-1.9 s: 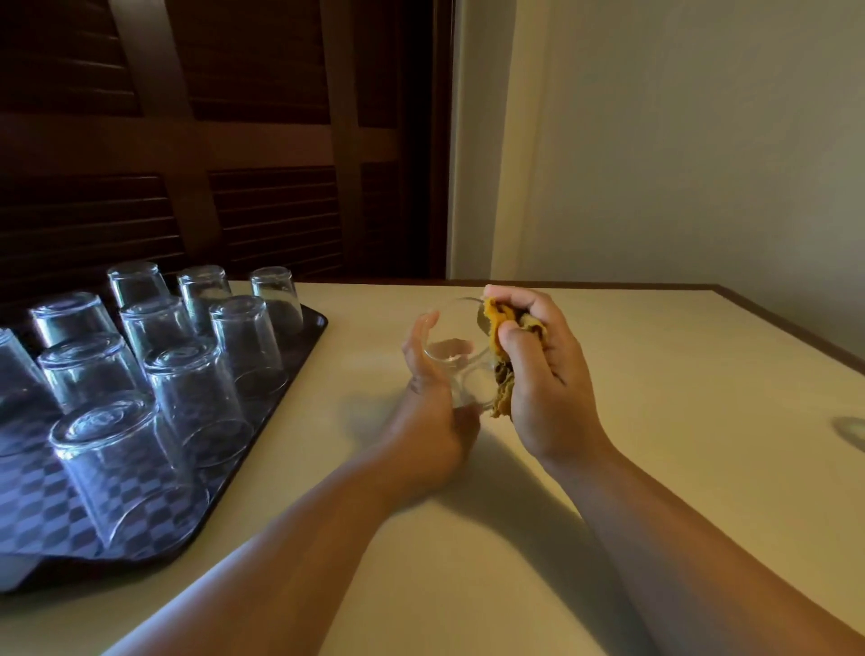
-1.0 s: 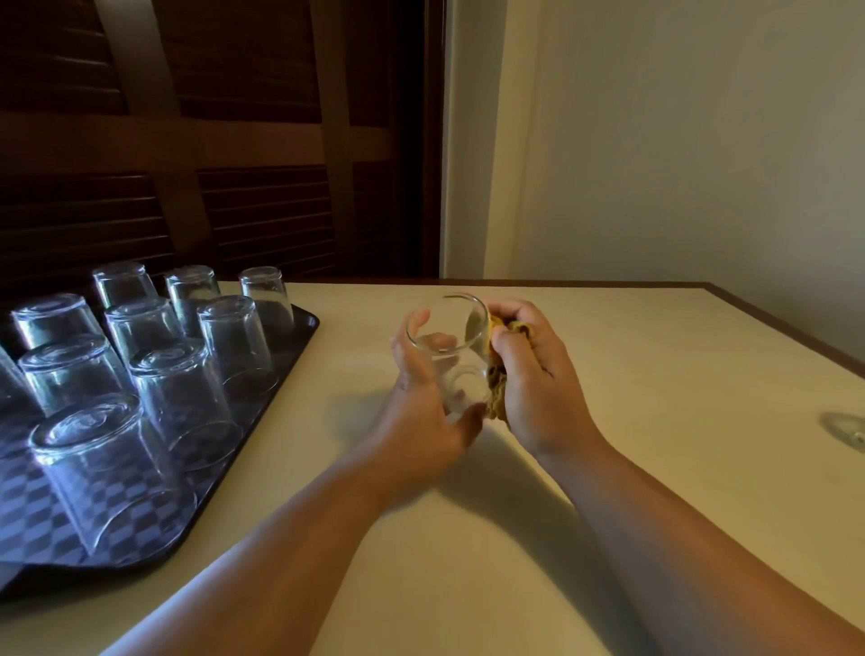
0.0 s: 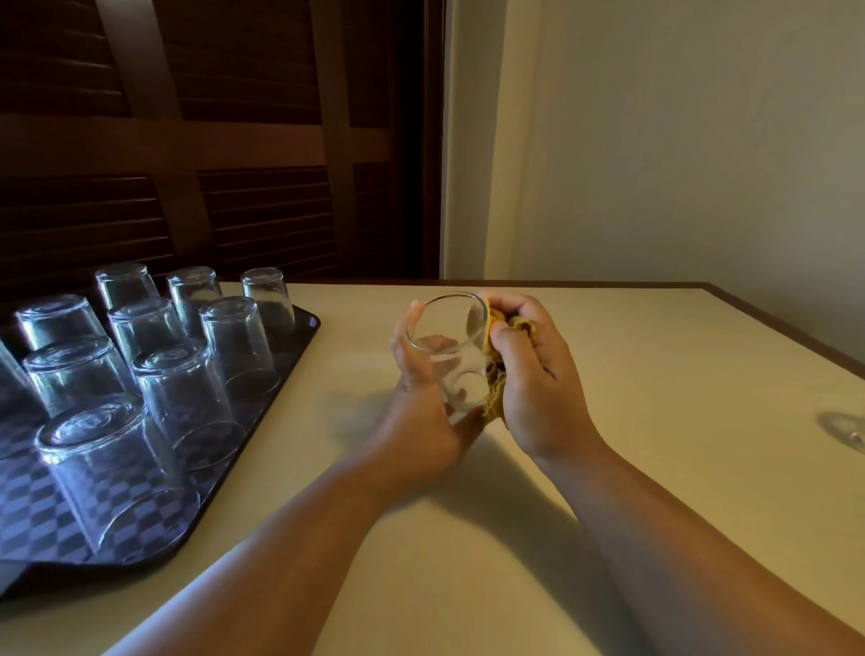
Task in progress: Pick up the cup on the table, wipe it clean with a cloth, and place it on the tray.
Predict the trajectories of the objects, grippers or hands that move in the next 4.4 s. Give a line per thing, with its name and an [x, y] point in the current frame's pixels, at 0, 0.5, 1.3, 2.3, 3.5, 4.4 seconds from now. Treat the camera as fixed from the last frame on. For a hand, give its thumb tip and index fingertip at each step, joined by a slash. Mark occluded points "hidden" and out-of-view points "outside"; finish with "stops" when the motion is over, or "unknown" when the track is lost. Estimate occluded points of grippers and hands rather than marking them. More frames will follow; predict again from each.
yellow cloth: [500, 354] [508, 360] [508, 371] [507, 365] stops
left hand: [481, 408]/[432, 304] [482, 403]/[422, 293] [492, 405]/[431, 295] [483, 409]/[441, 308] [495, 419]/[434, 308] [494, 412]/[428, 302]

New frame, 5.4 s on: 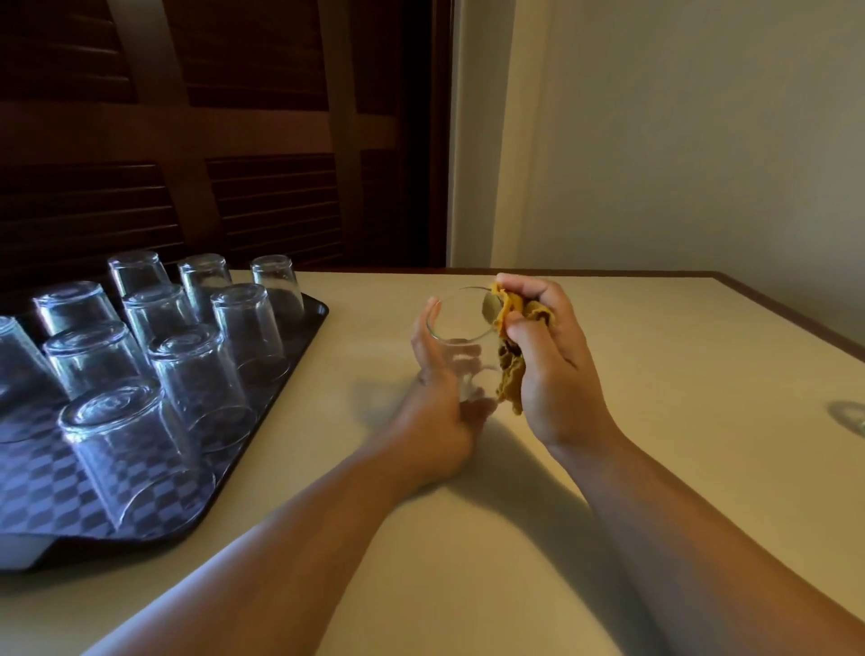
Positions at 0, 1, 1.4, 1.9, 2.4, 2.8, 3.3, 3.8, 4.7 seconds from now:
clear drinking glass: [469, 344] [470, 349] [475, 344] [461, 345] [462, 363] [462, 368] [461, 370] [441, 373] [445, 372]
yellow cloth: [514, 341] [515, 340] [523, 345] [508, 346] [496, 355] [500, 366] [503, 368] [484, 376] [484, 380]
left hand: [492, 401]/[439, 293] [497, 405]/[452, 294] [500, 404]/[460, 300] [519, 410]/[458, 311] [467, 396]/[463, 320] [465, 390]/[466, 318] [468, 398]/[462, 316] [461, 400]/[448, 321] [459, 396]/[446, 342]
right hand: [511, 318]/[492, 292] [517, 315]/[497, 287] [521, 315]/[499, 293] [511, 320]/[493, 297] [508, 313]/[481, 284] [481, 345]/[483, 316] [485, 353]/[482, 346] [469, 356]/[472, 360] [473, 350]/[474, 360]

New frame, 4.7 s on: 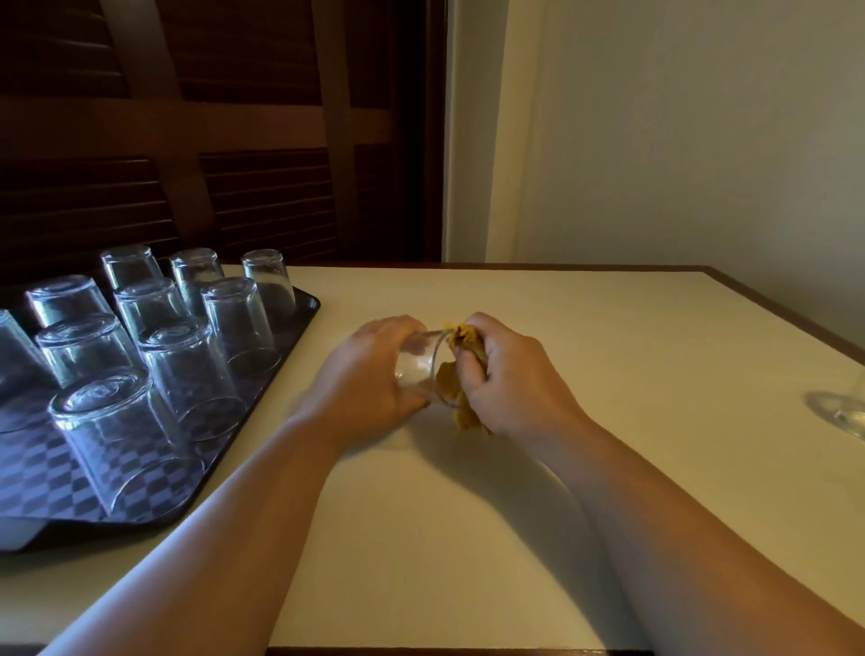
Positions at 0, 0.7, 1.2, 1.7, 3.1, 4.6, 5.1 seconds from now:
clear drinking glass: [430, 364] [429, 363] [442, 355] [447, 345] [443, 358] [439, 349] [406, 330]
yellow cloth: [466, 371] [467, 366] [479, 361] [482, 363] [480, 371] [462, 367] [440, 334]
left hand: [444, 387]/[431, 334] [441, 383]/[432, 327] [450, 381]/[439, 321] [446, 369]/[431, 321] [449, 384]/[438, 332] [437, 368]/[424, 322] [392, 287]/[452, 321]
right hand: [456, 342]/[456, 351] [455, 341]/[453, 347] [464, 332]/[462, 345] [466, 341]/[457, 358] [463, 335]/[466, 352] [447, 352]/[441, 355] [434, 359]/[432, 313]

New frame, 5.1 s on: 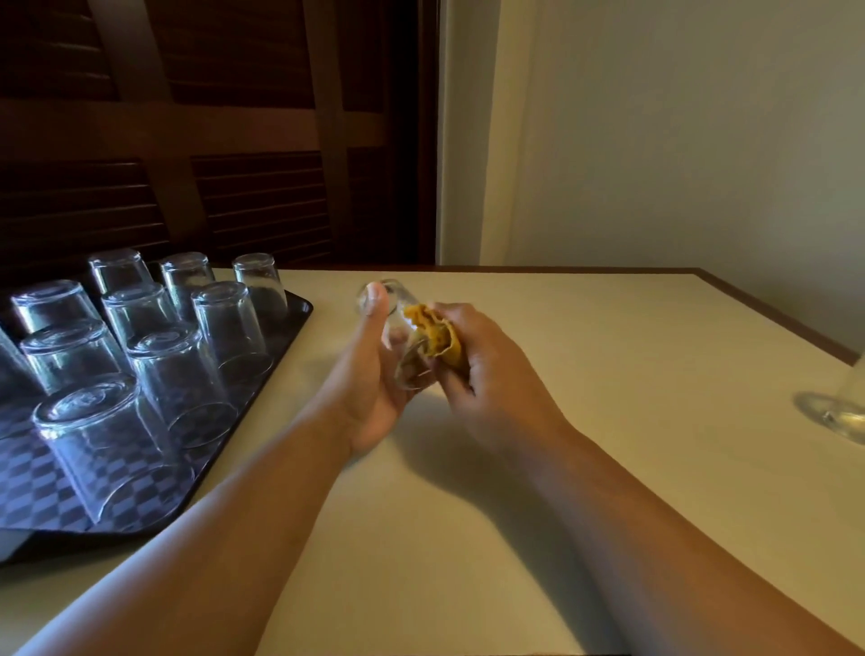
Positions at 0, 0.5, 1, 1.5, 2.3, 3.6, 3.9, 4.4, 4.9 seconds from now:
clear drinking glass: [399, 334] [435, 354] [433, 352] [327, 359] outside hidden hidden hidden [47, 456]
clear drinking glass: [849, 400] [849, 400] [849, 400] [849, 400] [849, 400] [849, 400] [849, 400] [720, 396] [365, 340]
yellow cloth: [432, 338] [468, 329] [464, 335] [417, 427] [238, 531] outside outside outside [770, 427]
left hand: [384, 290]/[445, 325] [447, 380]/[430, 325] [443, 370]/[429, 312] [350, 349]/[340, 354] outside [767, 511]/[709, 473] outside/[839, 343] [795, 448]/[747, 388] [398, 347]/[377, 332]
right hand: [427, 362]/[425, 317] [458, 330]/[465, 322] [458, 336]/[455, 341] [402, 432]/[412, 417] [232, 566]/[252, 514] outside outside outside [491, 378]/[498, 372]

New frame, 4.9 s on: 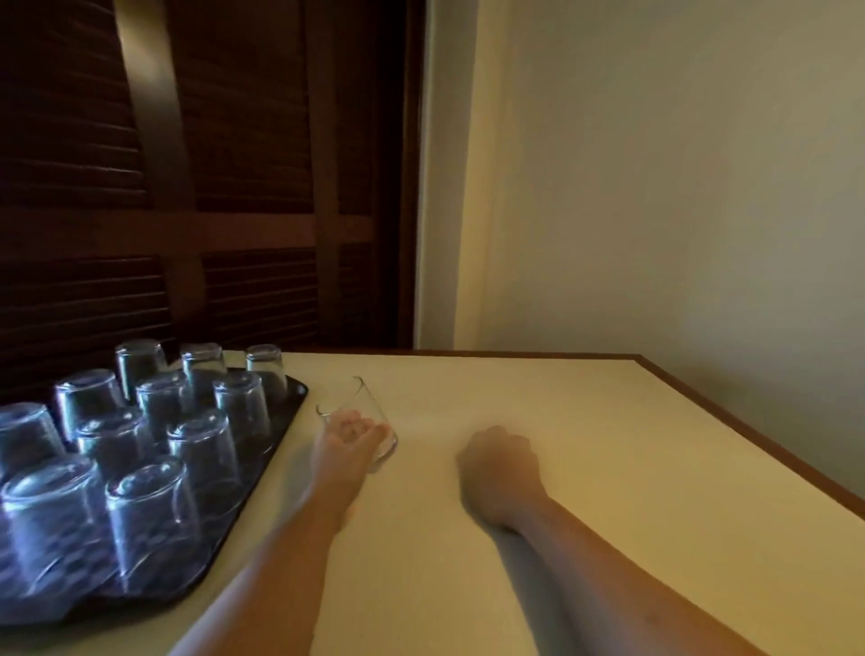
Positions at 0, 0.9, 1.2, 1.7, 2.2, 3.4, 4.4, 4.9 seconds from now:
clear drinking glass: [357, 422] [442, 424] [424, 409] [431, 419] [446, 418] [442, 409] stops
yellow cloth: [674, 495] [475, 413] [467, 412] [465, 400] [483, 401] [477, 408] [469, 398] [472, 409]
left hand: [387, 430]/[369, 416] [465, 467]/[437, 397] [461, 450]/[417, 391] [464, 456]/[428, 396] [456, 461]/[425, 386] [457, 455]/[422, 379] [464, 452]/[406, 374] [461, 456]/[402, 367]
right hand: [464, 456]/[469, 451] [470, 400]/[464, 385] [460, 408]/[454, 387] [462, 408]/[456, 374] [477, 400]/[472, 374] [472, 400]/[465, 378] [458, 405]/[459, 371] [467, 404]/[457, 376]

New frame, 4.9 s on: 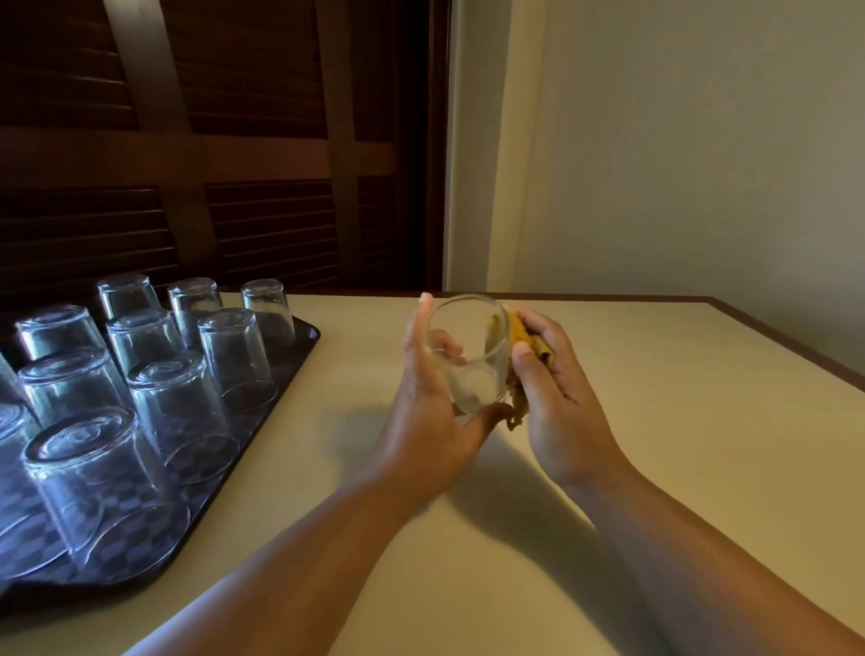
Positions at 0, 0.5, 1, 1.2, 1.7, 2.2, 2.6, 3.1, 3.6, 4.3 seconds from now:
left hand: [503, 412]/[426, 296] [499, 396]/[455, 311] [498, 418]/[458, 321] [501, 417]/[448, 309] [509, 407]/[440, 314] [521, 412]/[455, 327] [513, 423]/[456, 317] [497, 431]/[459, 321] [502, 418]/[456, 314] [499, 418]/[442, 312]
right hand: [516, 344]/[501, 308] [505, 351]/[498, 303] [511, 349]/[498, 312] [512, 349]/[496, 327] [505, 353]/[495, 310] [515, 347]/[499, 319] [519, 346]/[501, 319] [513, 347]/[505, 304] [518, 347]/[509, 311] [509, 349]/[505, 303]

